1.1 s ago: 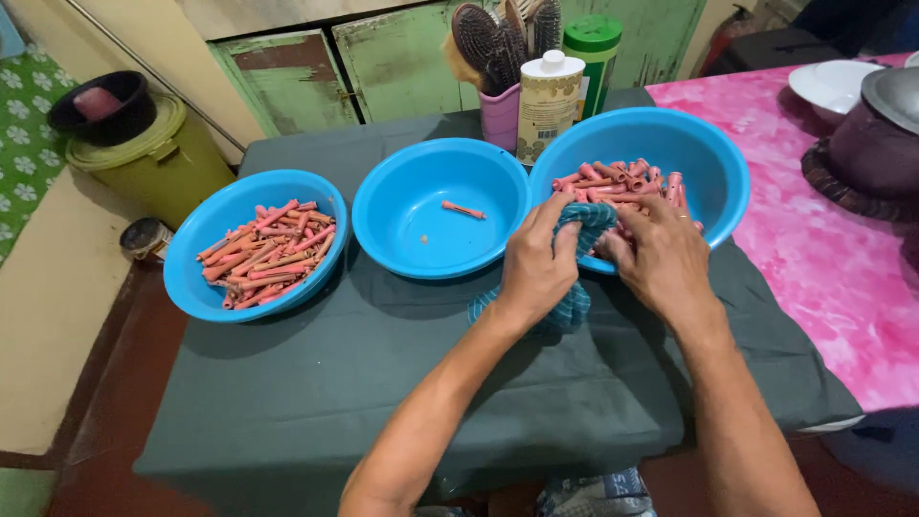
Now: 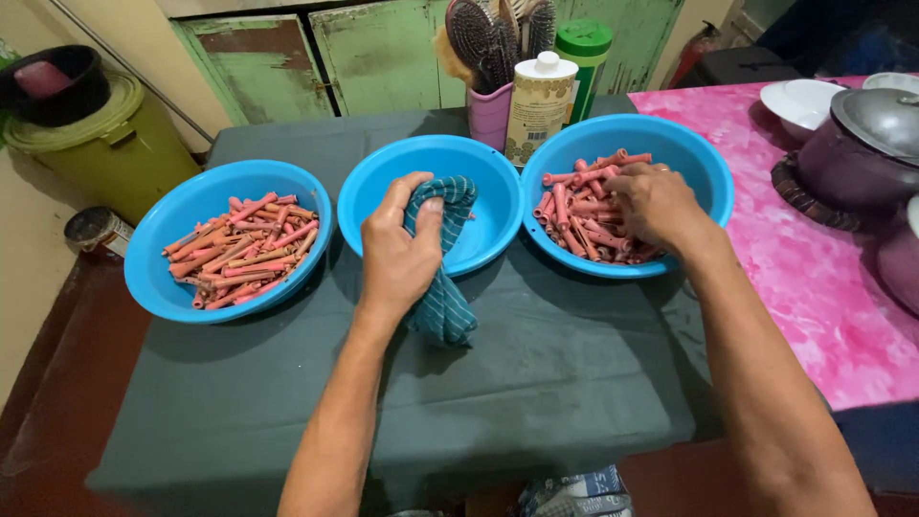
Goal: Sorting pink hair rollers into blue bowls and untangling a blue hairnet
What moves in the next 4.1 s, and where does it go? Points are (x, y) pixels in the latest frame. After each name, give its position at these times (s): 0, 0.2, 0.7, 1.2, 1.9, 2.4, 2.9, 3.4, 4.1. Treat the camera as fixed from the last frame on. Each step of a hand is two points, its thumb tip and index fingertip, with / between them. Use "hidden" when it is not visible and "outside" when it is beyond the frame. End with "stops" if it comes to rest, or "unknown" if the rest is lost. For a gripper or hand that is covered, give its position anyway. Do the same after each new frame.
teal striped cloth: (444, 261) (430, 259) (423, 267) (425, 275) (415, 268) (430, 275) (443, 276) (427, 263) (441, 270)
thin pink hair roller: (470, 217) (470, 217) (470, 217) (449, 198) (420, 170) (421, 192) (448, 197) (446, 213) (459, 215)
left hand: (432, 201)/(431, 172) (419, 190)/(418, 163) (404, 197)/(392, 170) (409, 207)/(395, 178) (396, 192)/(374, 172) (448, 215)/(435, 187) (455, 213)/(445, 191) (399, 192)/(394, 186) (443, 208)/(435, 192)
right hand: (617, 199)/(604, 189) (616, 211)/(611, 200) (471, 204)/(481, 204) (460, 204)/(463, 205) (452, 184)/(445, 177) (454, 217)/(449, 210) (458, 227)/(456, 218) (442, 242)/(432, 228) (452, 234)/(443, 228)

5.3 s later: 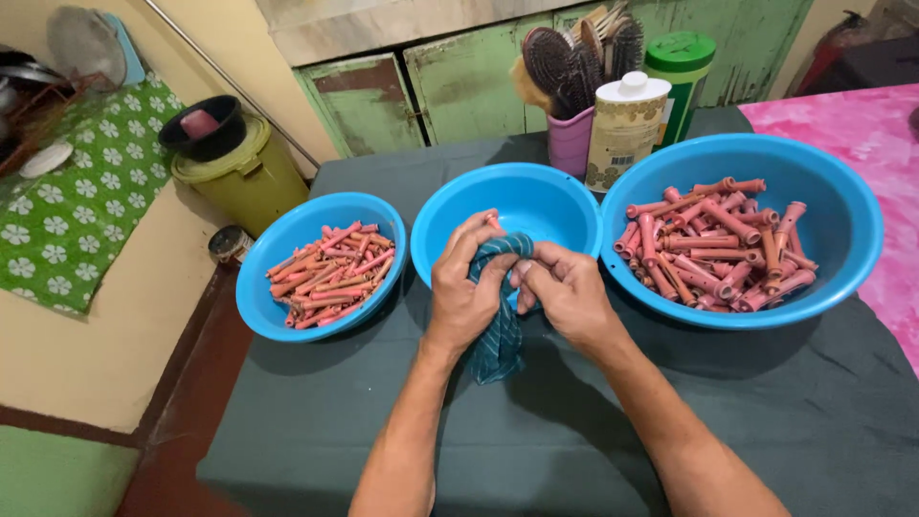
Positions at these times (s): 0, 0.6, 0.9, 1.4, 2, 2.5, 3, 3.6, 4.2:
teal striped cloth: (501, 313) (493, 305) (501, 310) (488, 304) (499, 309) (499, 311) (490, 303) (506, 304) (487, 301)
thin pink hair roller: (503, 240) (512, 248) (501, 230) (509, 238) (557, 223) (505, 232) (504, 255) (516, 258) (537, 227)
left hand: (510, 252)/(504, 231) (499, 240)/(493, 225) (510, 250)/(506, 235) (481, 232)/(476, 224) (503, 245)/(503, 229) (516, 253)/(510, 239) (476, 235)/(471, 229) (509, 248)/(500, 234) (484, 236)/(477, 221)
right hand: (524, 264)/(509, 257) (518, 262)/(505, 253) (524, 260)/(509, 279) (524, 246)/(513, 227) (553, 226)/(539, 226) (527, 268)/(515, 274) (511, 271)/(506, 259) (518, 260)/(518, 262) (555, 242)/(550, 224)

